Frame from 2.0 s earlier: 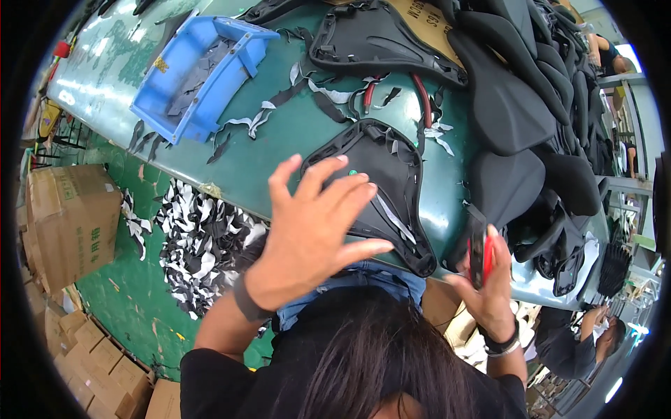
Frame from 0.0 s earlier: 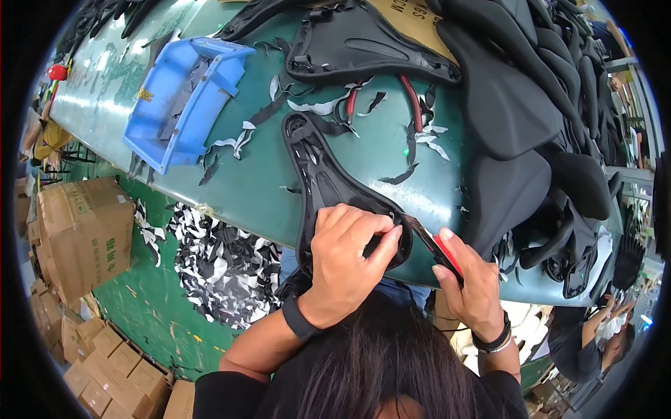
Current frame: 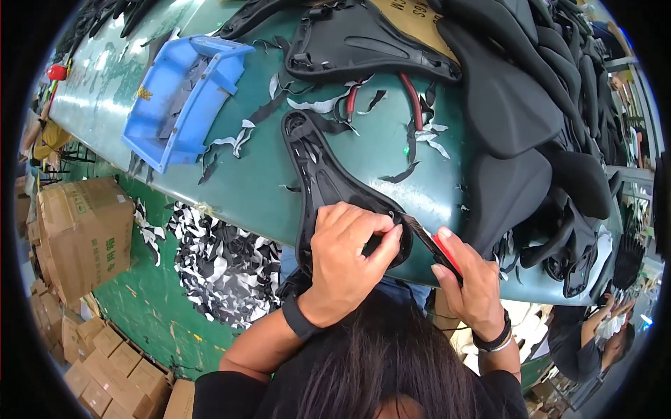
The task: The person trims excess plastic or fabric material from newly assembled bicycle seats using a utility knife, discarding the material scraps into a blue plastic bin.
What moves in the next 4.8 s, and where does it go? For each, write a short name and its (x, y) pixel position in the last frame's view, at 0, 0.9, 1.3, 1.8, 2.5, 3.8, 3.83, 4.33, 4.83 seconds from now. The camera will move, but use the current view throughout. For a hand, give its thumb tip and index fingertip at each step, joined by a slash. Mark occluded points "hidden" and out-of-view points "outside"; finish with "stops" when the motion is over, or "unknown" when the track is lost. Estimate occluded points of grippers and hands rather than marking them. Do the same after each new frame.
red utility knife: (437, 248) (419, 274) (429, 243) (410, 238) (401, 241) (432, 224) (435, 225) (414, 141) (429, 157)
black bicycle seat with green sticker: (335, 199) (355, 207) (352, 218) (311, 211) (323, 224) (337, 217) (333, 214) (363, 219) (364, 228)
black fabric strip: hidden (373, 237) (341, 175) (310, 114) stops
left hand: (392, 229)/(385, 233) (361, 237)/(349, 232) (352, 219)/(376, 166) (301, 233)/(281, 205) (316, 243)/(290, 225) (326, 238)/(303, 219) (325, 235)/(303, 215) (406, 281)/(394, 271) (384, 159)/(387, 156)
right hand: (435, 267)/(442, 227) (412, 296)/(427, 262) (431, 266)/(436, 226) (409, 259)/(418, 216) (394, 274)/(410, 225) (392, 264)/(406, 219) (396, 264)/(409, 216) (404, 182)/(407, 147) (395, 209)/(426, 157)

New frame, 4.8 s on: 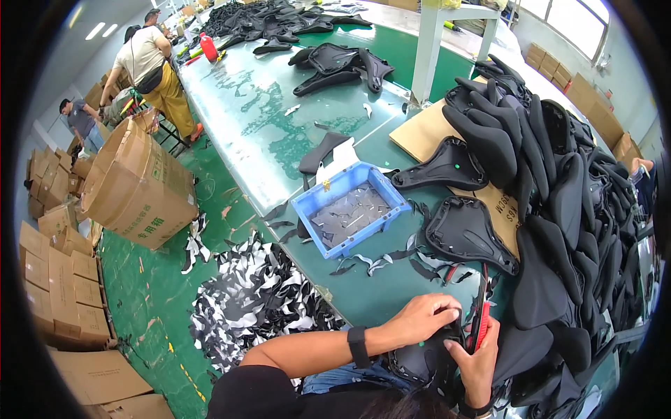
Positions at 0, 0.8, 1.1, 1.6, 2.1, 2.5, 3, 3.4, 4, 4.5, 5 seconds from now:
red utility knife: (479, 319) (453, 363) (464, 369) (453, 370) (446, 397) (449, 400) (435, 399) (463, 414) (460, 376) (461, 369) (456, 365)
black bicycle seat with green sticker: (421, 351) (418, 360) (417, 362) (419, 364) (427, 358) (438, 355) (409, 378) (399, 369) (371, 48) hidden hidden
black bicycle seat with green sticker: (446, 168) (446, 168) (446, 168) (446, 168) (446, 168) (446, 168) (446, 168) (446, 168) (461, 169) (436, 332) (439, 337)
curved black fabric strip: hidden hidden hidden hidden (430, 336) (426, 312) (422, 286) stops
left hand: (456, 314)/(455, 312) (420, 375)/(431, 368) (412, 383)/(429, 372) (412, 387)/(423, 377) (422, 344)/(404, 355) (433, 387)/(426, 393) (421, 340)/(417, 336) (394, 313)/(396, 310) (437, 180)/(425, 161) (428, 358)/(428, 344) (405, 359)/(426, 335)
right hand: (446, 345)/(477, 319) (430, 378)/(459, 355) (465, 383)/(470, 354) (463, 390)/(457, 363) outside/(454, 389) (429, 417)/(454, 392) (419, 411)/(446, 394) (444, 415)/(472, 399) (449, 386)/(475, 368) (447, 376)/(465, 357) (450, 385)/(467, 358)

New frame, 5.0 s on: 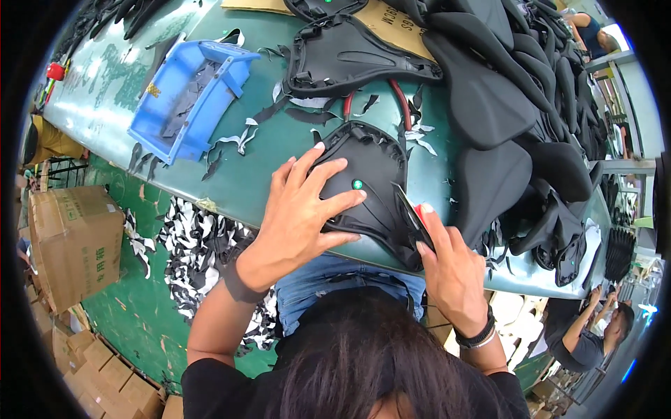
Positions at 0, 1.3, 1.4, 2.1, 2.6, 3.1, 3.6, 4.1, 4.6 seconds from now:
red utility knife: (417, 222) (444, 260) (426, 253) (415, 243) (426, 241) (419, 246) (461, 246) (433, 223) (429, 218)
black bicycle seat with green sticker: (367, 192) (367, 190) (368, 189) (362, 187) (373, 189) (373, 184) (364, 185) (350, 226) (326, 188)
left hand: (348, 238)/(356, 196) (346, 237)/(348, 188) (346, 237)/(349, 190) (345, 242)/(349, 196) (359, 212)/(353, 204) (367, 204)/(356, 194) (237, 161)/(266, 169) (361, 209)/(389, 179) (377, 204)/(366, 207)
right hand: (423, 250)/(427, 208) (440, 281)/(443, 241) (425, 276)/(423, 237) (432, 261)/(419, 226) (420, 259)/(434, 220) (436, 265)/(402, 239) (440, 263)/(452, 228) (419, 234)/(431, 205) (422, 240)/(429, 200)

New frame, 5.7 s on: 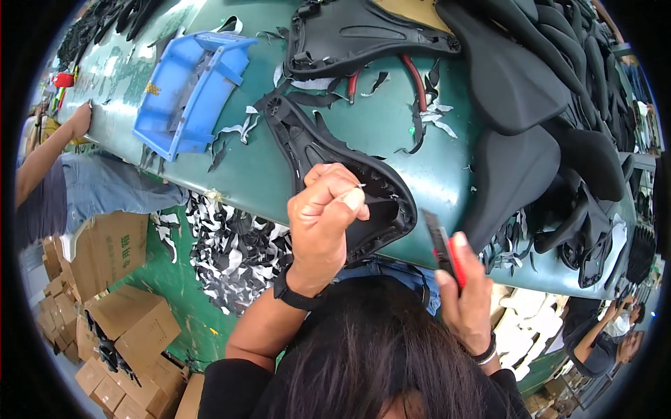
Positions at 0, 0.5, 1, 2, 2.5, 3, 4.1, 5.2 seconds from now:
red utility knife: (447, 257) (437, 233) (421, 230) (439, 222) (399, 215) (425, 187) (297, 217) (244, 233)
black bicycle seat with green sticker: (351, 194) (351, 194) (307, 195) (333, 214) (337, 210) (176, 11) outside outside
red-handled pliers: (385, 79) (385, 79) (385, 79) (385, 79) (385, 79) (385, 79) (392, 189) (248, 127)
left hand: (355, 193)/(357, 212) (371, 168)/(364, 109) (301, 211)/(284, 187) (333, 246)/(288, 223) (332, 236)/(301, 208) (85, 33)/(135, 5) (301, 232)/(315, 213) (236, 232)/(261, 221)
right hand: (429, 273)/(447, 232) (437, 257)/(446, 214) (416, 255)/(428, 208) (408, 244)/(448, 190) (375, 246)/(387, 195) (408, 216)/(414, 182) (390, 218)/(397, 210) (234, 162)/(248, 169)

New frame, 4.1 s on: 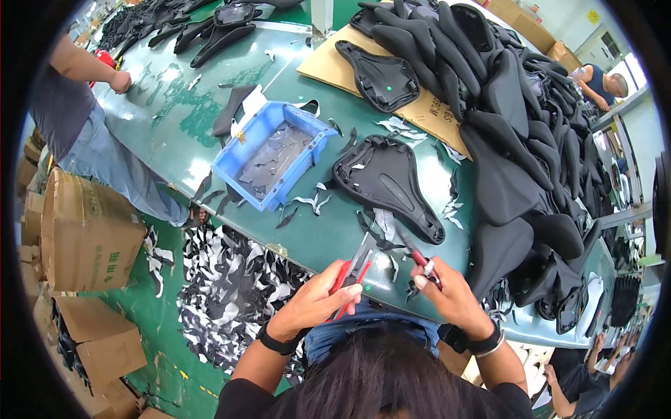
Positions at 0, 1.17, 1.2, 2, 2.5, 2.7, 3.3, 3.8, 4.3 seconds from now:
red utility knife: (351, 277) (307, 283) (303, 284) (451, 238) (454, 278) (449, 280) (434, 296) (452, 277) (446, 247)
black bicycle seat: (388, 183) (388, 183) (388, 183) (386, 181) (395, 270) (388, 274) (371, 282) (375, 281) (390, 270)
red-handled pliers: (419, 262) (328, 202) (332, 206) (444, 156) stops
left hand: (359, 286)/(360, 276) (306, 280)/(318, 277) (304, 281)/(317, 278) (365, 186)/(329, 162) (384, 252)/(410, 229) (405, 282)/(405, 239) (398, 290)/(394, 255) (404, 289)/(398, 253) (419, 280)/(411, 265)
right hand: (416, 282)/(419, 277) (325, 227)/(324, 234) (327, 222)/(325, 227) (455, 230)/(446, 225) (457, 280)/(458, 258) (442, 295)/(457, 263) (439, 310)/(429, 284) (430, 292)/(456, 259) (430, 265)/(440, 241)

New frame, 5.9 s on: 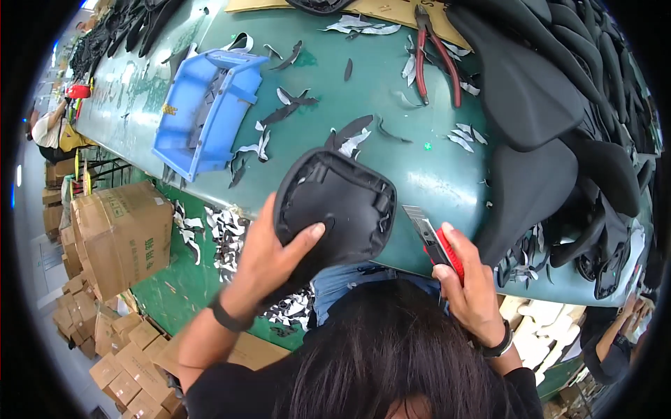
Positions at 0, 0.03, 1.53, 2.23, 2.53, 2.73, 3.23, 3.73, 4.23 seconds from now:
red utility knife: (438, 247) (437, 247) (404, 213) (529, 234) (478, 205) (448, 226) (490, 226) (459, 248) (417, 257)
black bicycle seat: (333, 213) (331, 214) (333, 232) (295, 264) (181, 70) outside outside hidden hidden
black bicycle seat with green sticker: (320, 4) (320, 4) (320, 4) (320, 4) (320, 4) (320, 4) (301, 85) (369, 198) (372, 191)
left hand: (320, 221)/(301, 190) (321, 226)/(300, 195) (338, 248)/(300, 221) (265, 263)/(251, 210) (158, 78)/(177, 59) outside (283, 50)/(300, 31) (333, 252)/(353, 192) (338, 243)/(356, 204)
right hand: (437, 270)/(446, 227) (436, 267)/(445, 225) (386, 248)/(400, 198) (523, 266)/(509, 231) (455, 236)/(469, 191) (439, 238)/(439, 216) (478, 233)/(481, 209) (456, 262)/(464, 226) (443, 281)/(397, 248)

